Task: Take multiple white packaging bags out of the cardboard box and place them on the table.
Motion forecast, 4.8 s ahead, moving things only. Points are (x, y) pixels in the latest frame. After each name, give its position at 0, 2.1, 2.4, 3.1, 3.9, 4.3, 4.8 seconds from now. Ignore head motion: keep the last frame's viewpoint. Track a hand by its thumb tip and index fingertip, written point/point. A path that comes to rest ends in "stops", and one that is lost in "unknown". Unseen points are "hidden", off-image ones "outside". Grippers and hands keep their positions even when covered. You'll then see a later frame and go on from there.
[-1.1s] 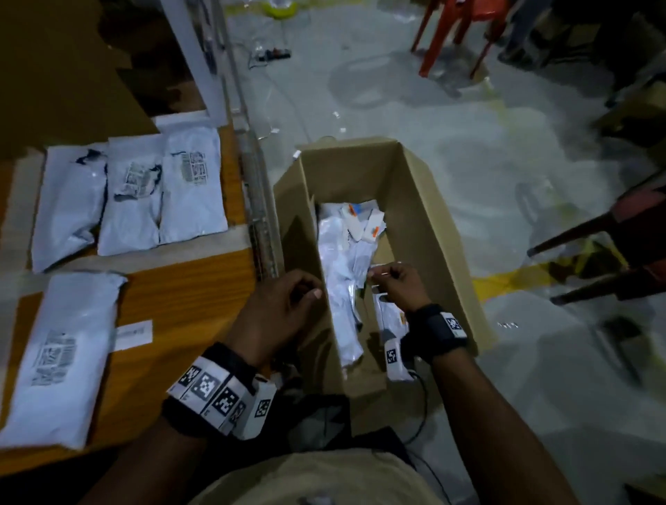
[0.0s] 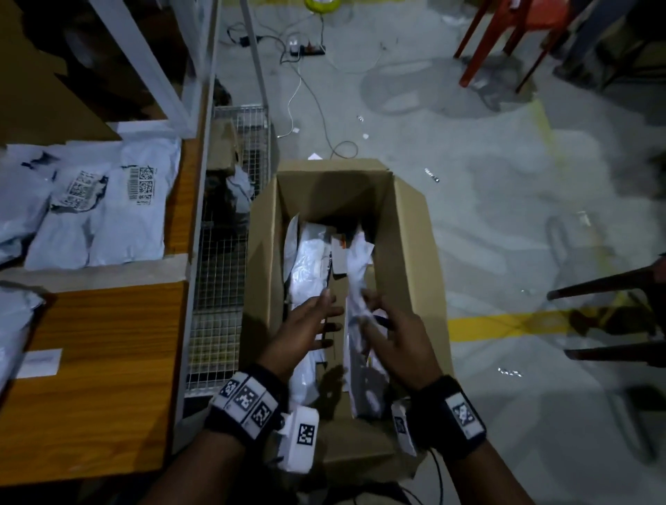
white bag with torn black hole: (359, 318) (268, 342) (271, 343) (11, 361) outside outside outside
white bag with orange mark: hidden hidden (345, 336) (234, 298) (38, 374) (21, 375) outside
left hand: (328, 289)/(347, 301) (255, 337)/(254, 345) (261, 336)/(260, 341) (70, 330)/(95, 310) outside outside outside

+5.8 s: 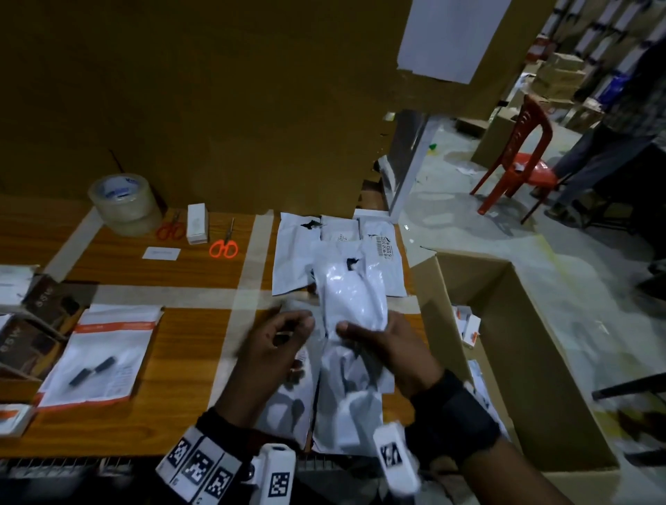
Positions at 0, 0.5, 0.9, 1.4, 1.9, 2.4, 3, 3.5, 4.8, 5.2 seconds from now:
white bag with torn black hole: (351, 318) (378, 246) stops
white bag with orange mark: (349, 416) (349, 416) (349, 416) (388, 341) (375, 361) (335, 398) (334, 371) stops
white bag with QR code: (293, 390) (293, 390) (293, 390) (293, 390) (293, 390) (289, 376) (279, 368) (277, 357) stops
white bag with barcode and QR label: hidden hidden hidden hidden hidden hidden hidden hidden (480, 389) (524, 333)
left hand: (310, 320)/(312, 311) (294, 318)/(299, 312) (303, 342)/(308, 340) (312, 343)/(326, 355) (359, 358)/(343, 313) (266, 379)/(271, 370) (259, 431)/(275, 398) (346, 372)/(349, 367) (498, 367)/(497, 361) (518, 342)/(524, 346)
right hand: (343, 327)/(340, 317) (378, 249)/(396, 253) (364, 345)/(378, 334) (400, 343)/(400, 344) (394, 392)/(392, 368) (360, 382)/(378, 348) (345, 401)/(349, 350) (464, 378)/(462, 360) (491, 395)/(492, 401) (557, 353)/(559, 344)

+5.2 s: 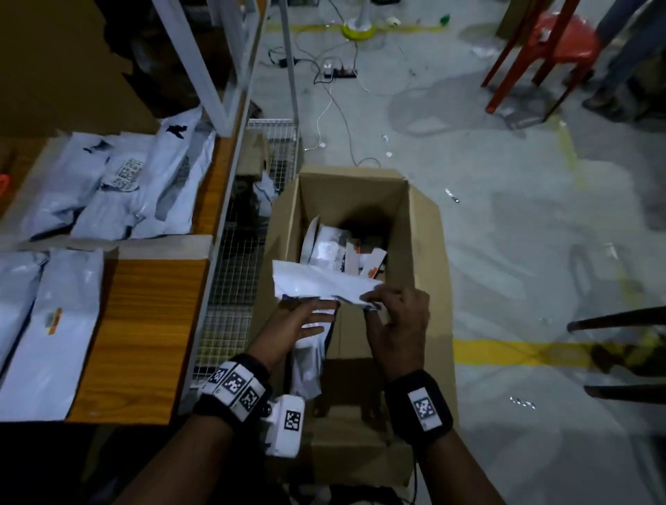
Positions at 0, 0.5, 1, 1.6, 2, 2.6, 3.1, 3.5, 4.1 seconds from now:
white bag with barcode and QR label: (325, 283) (334, 285) (255, 285) (218, 301) (242, 298) (169, 302) outside outside (89, 336)
long glossy white bag: (309, 359) (309, 359) (309, 359) (304, 344) (312, 258) (185, 288) outside outside outside
left hand: (317, 294)/(332, 298) (259, 277)/(289, 273) (257, 298)/(254, 283) (222, 317)/(221, 305) (244, 312)/(242, 294) (166, 315)/(171, 289) outside outside (63, 342)/(52, 304)
right hand: (370, 308)/(366, 299) (391, 296)/(386, 292) (321, 323)/(325, 332) (309, 341)/(317, 346) (362, 285)/(359, 284) (316, 303)/(312, 302) (140, 369)/(157, 382) (85, 389)/(124, 394) (134, 336)/(144, 344)

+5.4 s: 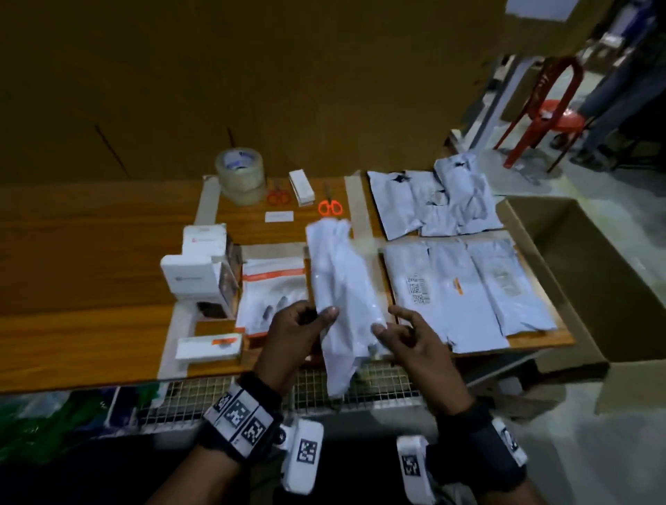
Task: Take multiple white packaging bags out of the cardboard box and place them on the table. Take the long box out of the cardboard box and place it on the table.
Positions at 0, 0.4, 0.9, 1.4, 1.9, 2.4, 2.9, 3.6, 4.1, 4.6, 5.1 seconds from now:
long glossy white bag: (341, 300) (340, 286) (335, 301) (335, 302) (337, 294) stops
long white box with orange label: (534, 267) (534, 267) (534, 267) (534, 267) (534, 267) (534, 267) (534, 267) (534, 267) (534, 267) (536, 267) (578, 263)
long white box with orange label: (526, 262) (526, 262) (526, 262) (526, 262) (526, 262) (526, 262) (526, 262) (529, 259) (562, 260) outside outside
left hand: (339, 303)/(336, 312) (315, 305)/(322, 301) (272, 318)/(278, 311) (280, 329)/(283, 322) (333, 327)/(337, 322) (569, 300)/(564, 297) (589, 255)/(591, 252) (568, 248)/(572, 244) (568, 254)/(568, 251) (555, 269)/(538, 276) (583, 260)/(580, 261)
right hand: (376, 328)/(383, 307) (361, 330)/(367, 310) (356, 326)/(361, 343) (342, 331)/(353, 344) (369, 337)/(378, 335) (595, 310)/(587, 312) (633, 268)/(625, 273) (532, 265)/(534, 267) (555, 267)/(559, 274) outside outside

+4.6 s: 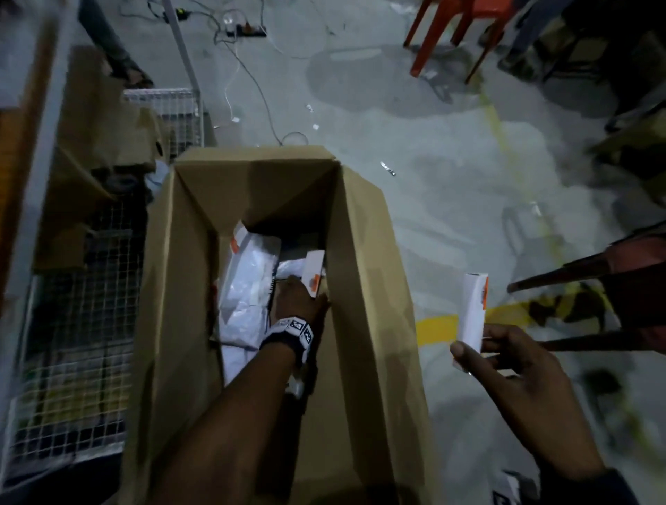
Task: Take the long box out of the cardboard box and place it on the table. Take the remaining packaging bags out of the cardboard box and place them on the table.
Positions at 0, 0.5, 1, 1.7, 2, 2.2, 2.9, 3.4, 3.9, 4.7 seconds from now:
long white box with orange label: (312, 271) (285, 314) outside hidden hidden hidden hidden hidden hidden hidden
long white box with orange label: (472, 318) (408, 351) outside hidden hidden hidden hidden hidden hidden hidden
left hand: (324, 283)/(311, 288) (276, 319)/(269, 322) outside unknown
right hand: (455, 352)/(468, 343) (398, 375)/(403, 369) (99, 449)/(86, 430) unknown

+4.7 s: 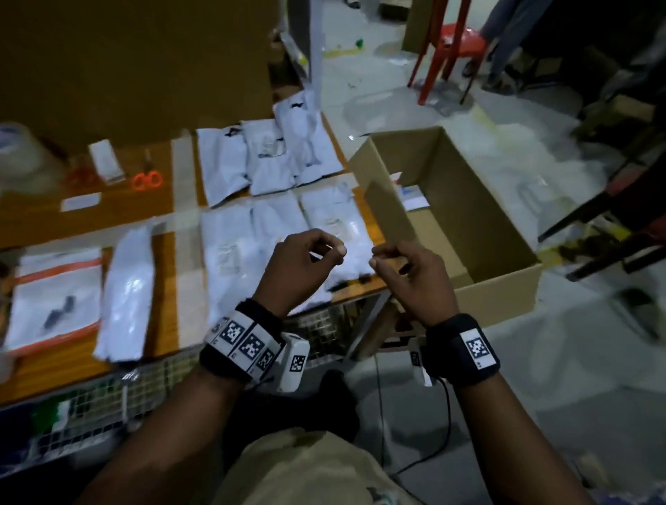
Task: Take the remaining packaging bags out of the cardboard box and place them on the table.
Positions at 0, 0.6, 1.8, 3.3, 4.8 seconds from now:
short glossy white bag: hidden (429, 161) (492, 144) (441, 115) (169, 221)
narrow white bag with barcode: (401, 255) (401, 255) (401, 255) (442, 149) (329, 228)
left hand: (342, 248)/(342, 253) (422, 176)/(422, 177) (455, 194)/(441, 182) (418, 152)/(413, 152) (166, 253)/(162, 250)
right hand: (376, 260)/(375, 256) (438, 204)/(440, 207) (482, 188)/(485, 187) (492, 156)/(499, 139) (344, 250)/(358, 235)

